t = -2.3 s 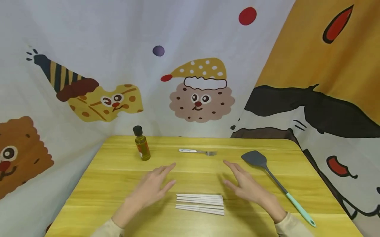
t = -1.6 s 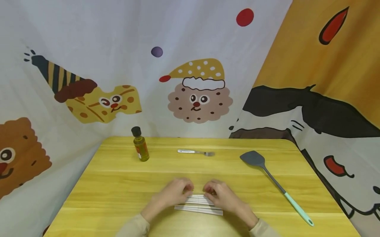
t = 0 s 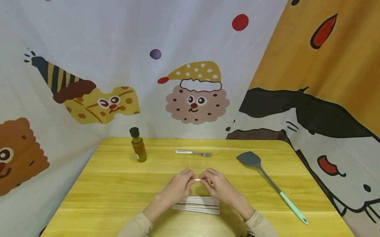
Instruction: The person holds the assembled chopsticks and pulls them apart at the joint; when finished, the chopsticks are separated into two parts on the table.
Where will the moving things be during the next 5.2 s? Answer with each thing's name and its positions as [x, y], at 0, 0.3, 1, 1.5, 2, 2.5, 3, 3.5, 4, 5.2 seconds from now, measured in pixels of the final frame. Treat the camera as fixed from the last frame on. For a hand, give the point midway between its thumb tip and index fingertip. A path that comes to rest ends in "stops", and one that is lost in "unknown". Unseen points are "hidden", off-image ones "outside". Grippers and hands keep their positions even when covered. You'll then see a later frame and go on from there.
white chopstick thin half: [191, 180] [190, 180] [162, 166] [165, 157] [172, 153] [176, 158] stops
white chopstick thick half: [205, 180] [204, 180] [224, 169] [219, 159] [216, 157] [213, 160] stops
left hand: [196, 183] [196, 182] [165, 167] [169, 157] [176, 153] [179, 159] [180, 160] [180, 160] [180, 160] [189, 201]
right hand: [200, 182] [198, 182] [221, 169] [217, 159] [214, 157] [212, 161] [211, 162] [213, 159] [211, 159] [202, 200]

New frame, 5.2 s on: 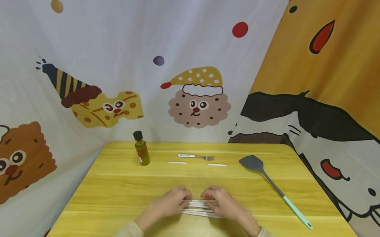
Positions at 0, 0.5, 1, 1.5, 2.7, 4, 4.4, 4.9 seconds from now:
white chopstick thin half: [191, 201] [191, 200] [189, 197] [190, 193] [187, 183] [135, 168] [151, 167] [163, 162]
white chopstick thick half: [204, 201] [204, 201] [205, 197] [204, 192] [202, 183] [249, 170] [232, 170] [227, 165]
left hand: [192, 204] [192, 202] [191, 198] [193, 195] [192, 185] [140, 169] [153, 168] [165, 163]
right hand: [204, 203] [202, 205] [202, 199] [200, 194] [197, 184] [244, 170] [231, 170] [227, 165]

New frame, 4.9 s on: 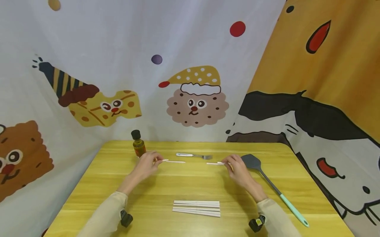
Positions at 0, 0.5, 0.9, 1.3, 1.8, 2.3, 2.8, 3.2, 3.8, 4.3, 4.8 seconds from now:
white chopstick thin half: [161, 161] [172, 161] [175, 166] stops
white chopstick thick half: [224, 163] [219, 165] [215, 166] stops
left hand: [163, 162] [175, 163] [177, 166] [178, 167] [179, 166] [179, 166] [178, 167] [174, 171] [176, 184] [186, 201] [186, 204]
right hand: [225, 164] [216, 164] [213, 166] [213, 167] [213, 167] [212, 167] [218, 164] [219, 168] [219, 169] [210, 197] [204, 204]

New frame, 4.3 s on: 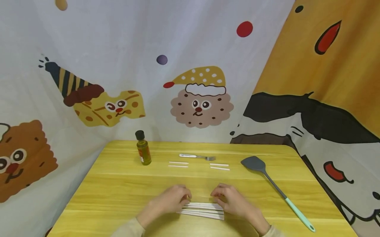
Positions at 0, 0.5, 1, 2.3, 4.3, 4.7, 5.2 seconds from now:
white chopstick thin half: [191, 203] [191, 204] [189, 199] [192, 187] [137, 167] [156, 166] [166, 164]
white chopstick thick half: [210, 204] [208, 204] [209, 199] [207, 188] [253, 178] [235, 174] [228, 169]
left hand: [190, 203] [190, 206] [190, 201] [198, 190] [144, 169] [158, 169] [168, 166]
right hand: [214, 199] [208, 207] [207, 201] [203, 190] [248, 179] [237, 177] [230, 170]

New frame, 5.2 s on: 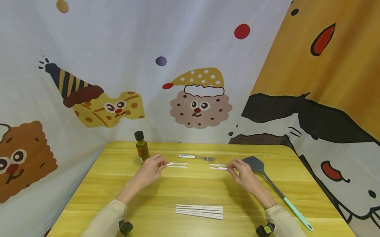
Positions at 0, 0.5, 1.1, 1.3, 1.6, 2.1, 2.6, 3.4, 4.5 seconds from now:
white chopstick thin half: [166, 165] [173, 164] [177, 170] stops
white chopstick thick half: [227, 169] [221, 167] [217, 171] stops
left hand: [168, 166] [174, 166] [179, 171] [180, 172] [180, 172] [181, 172] [180, 170] [189, 201] [191, 205]
right hand: [228, 170] [221, 168] [218, 172] [218, 173] [218, 173] [218, 173] [219, 173] [211, 190] [203, 205]

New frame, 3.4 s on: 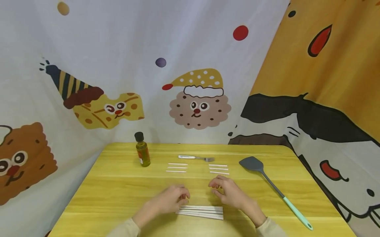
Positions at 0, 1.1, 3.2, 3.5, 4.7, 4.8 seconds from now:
white chopstick thin half: [188, 206] [190, 204] hidden [160, 172] [175, 174] [176, 174]
white chopstick thick half: [211, 207] [206, 203] hidden [243, 179] [218, 175] [218, 176]
right hand: [212, 190] [203, 206] unknown

